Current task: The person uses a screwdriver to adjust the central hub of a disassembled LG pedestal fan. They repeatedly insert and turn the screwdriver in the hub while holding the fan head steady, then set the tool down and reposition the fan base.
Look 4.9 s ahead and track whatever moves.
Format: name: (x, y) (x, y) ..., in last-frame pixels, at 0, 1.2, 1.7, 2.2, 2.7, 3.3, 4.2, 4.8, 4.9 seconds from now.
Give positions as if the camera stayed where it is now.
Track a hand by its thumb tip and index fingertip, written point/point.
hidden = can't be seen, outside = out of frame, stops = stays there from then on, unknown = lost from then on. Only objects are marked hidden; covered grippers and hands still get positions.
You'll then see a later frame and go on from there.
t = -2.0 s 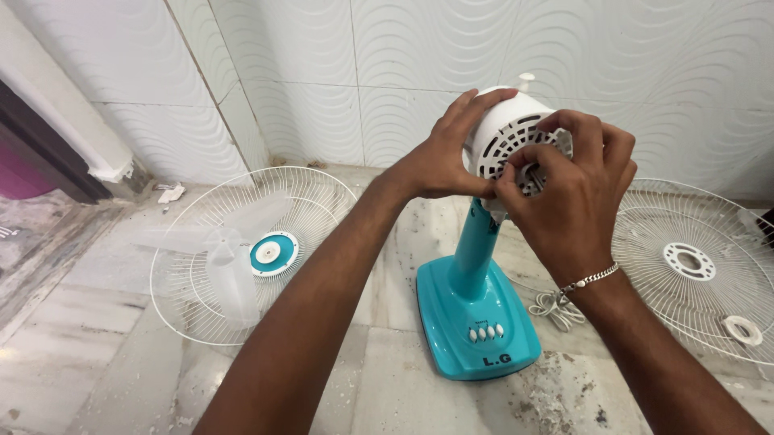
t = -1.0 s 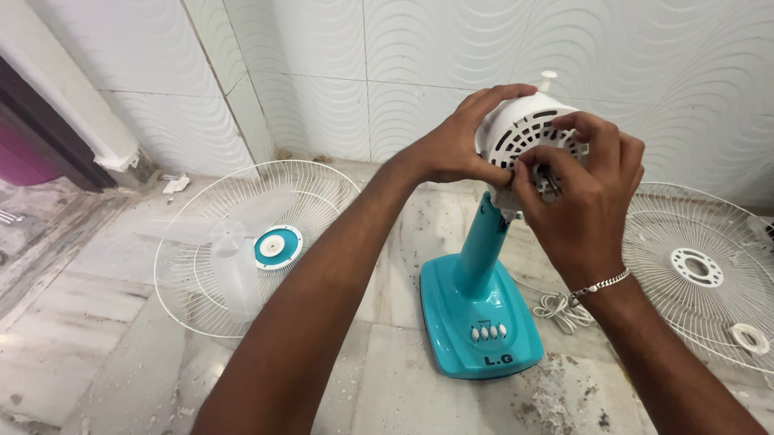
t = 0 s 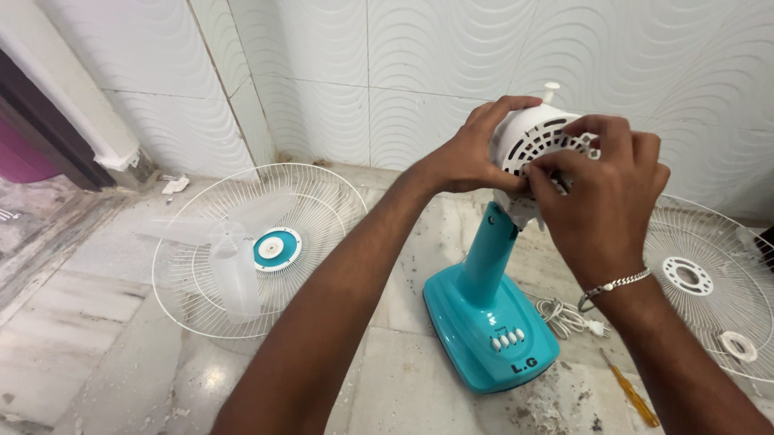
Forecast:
teal fan body with white motor head: (496, 234) (515, 238) (515, 244) (513, 240) (501, 238) stops
left hand: (519, 193)/(539, 99) (538, 192)/(540, 97) (554, 212)/(520, 103) (546, 243)/(502, 144) (525, 234)/(482, 145) (516, 243)/(448, 146) (544, 156)/(546, 121) (544, 156)/(541, 118) (542, 156)/(541, 118)
right hand: (536, 175)/(544, 173) (557, 196)/(546, 180) (566, 191)/(580, 157) (559, 173)/(585, 148) (558, 179)/(590, 153) (548, 187)/(575, 158) (560, 206)/(578, 189) (561, 209)/(568, 188) (560, 210)/(565, 190)

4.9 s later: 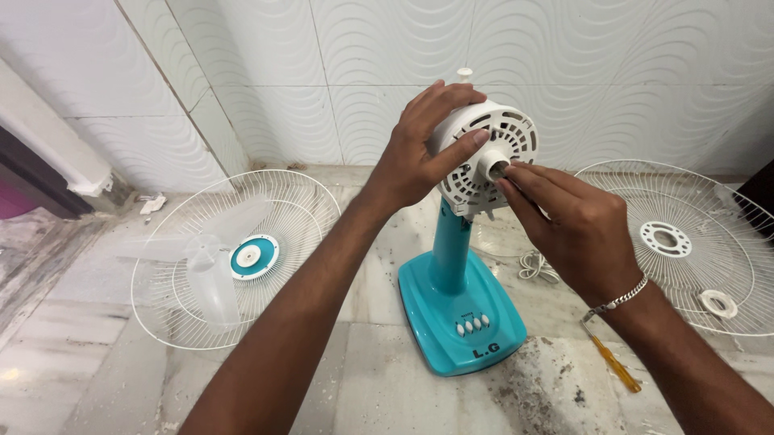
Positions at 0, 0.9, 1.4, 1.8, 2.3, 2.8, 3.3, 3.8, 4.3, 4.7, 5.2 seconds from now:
yellow-handled screwdriver: (613, 361) (613, 361) (613, 361) (613, 361) (613, 361) (613, 361) (613, 361) (613, 361) (613, 361) (600, 342) (634, 254)
left hand: (482, 140)/(478, 100) (494, 143)/(493, 106) (493, 140)/(494, 105) (497, 138)/(497, 106) (495, 137)/(495, 106) (496, 142)/(494, 108) (492, 140)/(495, 105) (492, 136)/(491, 107) stops
right hand: (503, 192)/(506, 171) (510, 195)/(511, 174) (511, 192)/(514, 169) (509, 190)/(514, 170) (499, 196)/(515, 167) (487, 198)/(480, 182) (478, 198)/(471, 182) (612, 251)/(612, 234) (600, 353)/(617, 333) (598, 344)/(606, 339) (635, 254)/(632, 233)

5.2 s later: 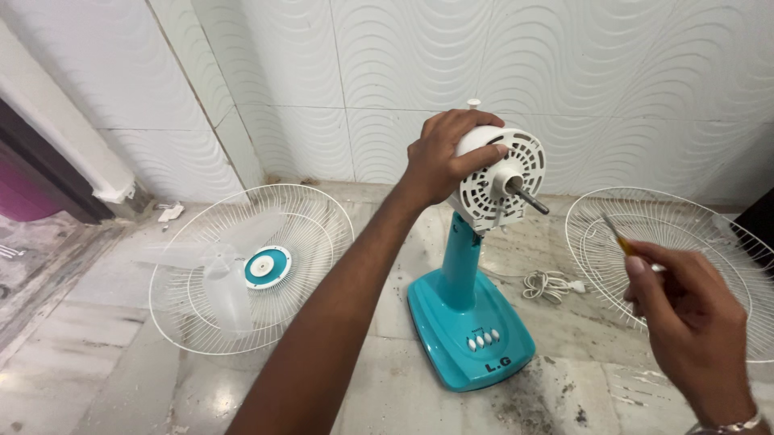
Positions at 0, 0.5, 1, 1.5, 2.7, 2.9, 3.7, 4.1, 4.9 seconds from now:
yellow-handled screwdriver: (628, 247) (562, 208) (533, 200) (525, 200) (520, 197) (530, 202) (526, 202) (526, 209) (518, 206)
right hand: (633, 270)/(630, 250) (561, 222)/(568, 198) (539, 219)/(544, 197) (534, 217)/(540, 197) (523, 212)/(547, 190) (521, 209)/(548, 207) (518, 204)/(551, 210) stops

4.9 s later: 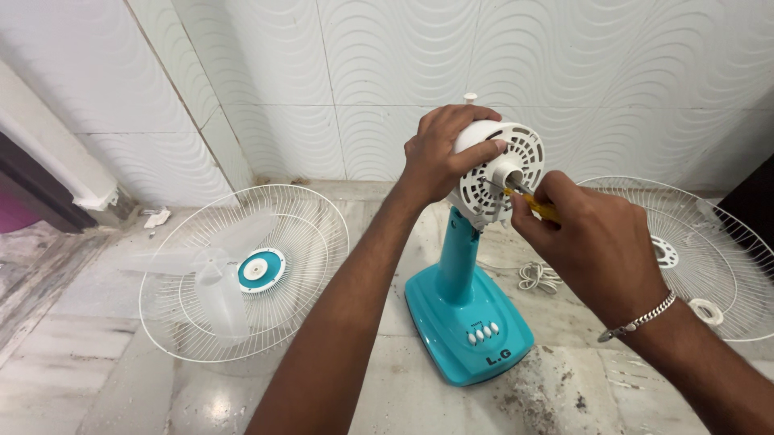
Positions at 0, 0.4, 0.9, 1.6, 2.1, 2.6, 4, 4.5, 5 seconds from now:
yellow-handled screwdriver: (536, 205) (535, 204) (534, 199) (531, 194) (526, 187) (522, 190) (532, 197) (532, 198) (515, 193)
right hand: (516, 204)/(547, 208) (515, 202)/(546, 206) (524, 213)/(541, 190) (509, 199)/(545, 209) (524, 200)/(543, 190) (509, 200)/(543, 213) (516, 202)/(539, 196) (515, 202)/(537, 196) (514, 215)/(522, 186)

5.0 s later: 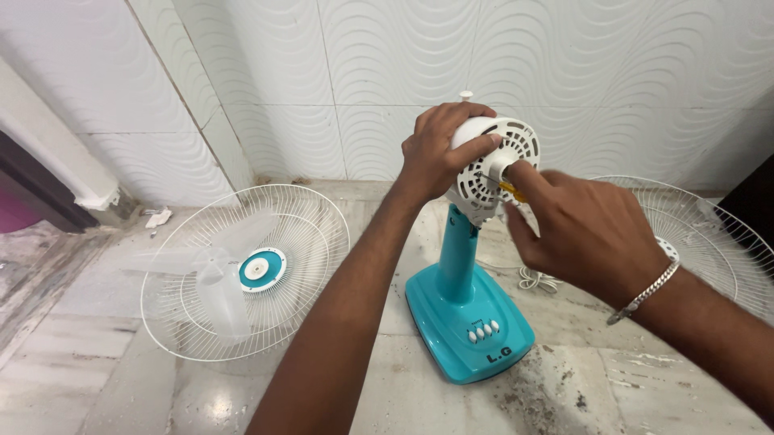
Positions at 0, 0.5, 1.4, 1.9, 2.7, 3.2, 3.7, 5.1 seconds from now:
yellow-handled screwdriver: (515, 191) (520, 183) (509, 182) (526, 190) (501, 182) (508, 187) (508, 187) (516, 196)
right hand: (514, 213)/(522, 185) (525, 204)/(524, 173) (514, 199)/(532, 190) (517, 200)/(541, 163) (508, 205)/(523, 186) (510, 204)/(531, 190) (500, 197)/(533, 208) (514, 210)/(525, 182)

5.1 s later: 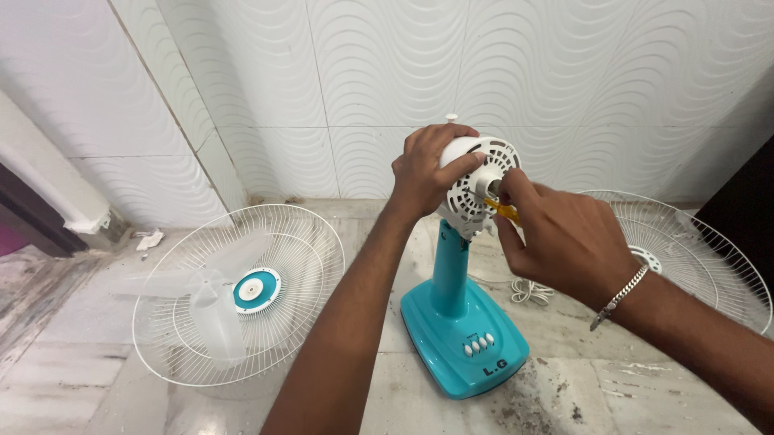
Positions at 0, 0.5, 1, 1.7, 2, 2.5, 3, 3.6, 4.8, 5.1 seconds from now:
yellow-handled screwdriver: (504, 210) (496, 204) (506, 209) (507, 208) (508, 207) (500, 204) (510, 208) (523, 212) (508, 208) (505, 207)
right hand: (502, 223)/(512, 197) (492, 217)/(525, 223) (508, 224)/(513, 196) (491, 202)/(520, 225) (495, 212)/(523, 188) (505, 227)/(523, 217) (495, 203)/(513, 210) (503, 218)/(526, 211) (512, 213)/(517, 201) (499, 218)/(510, 205)

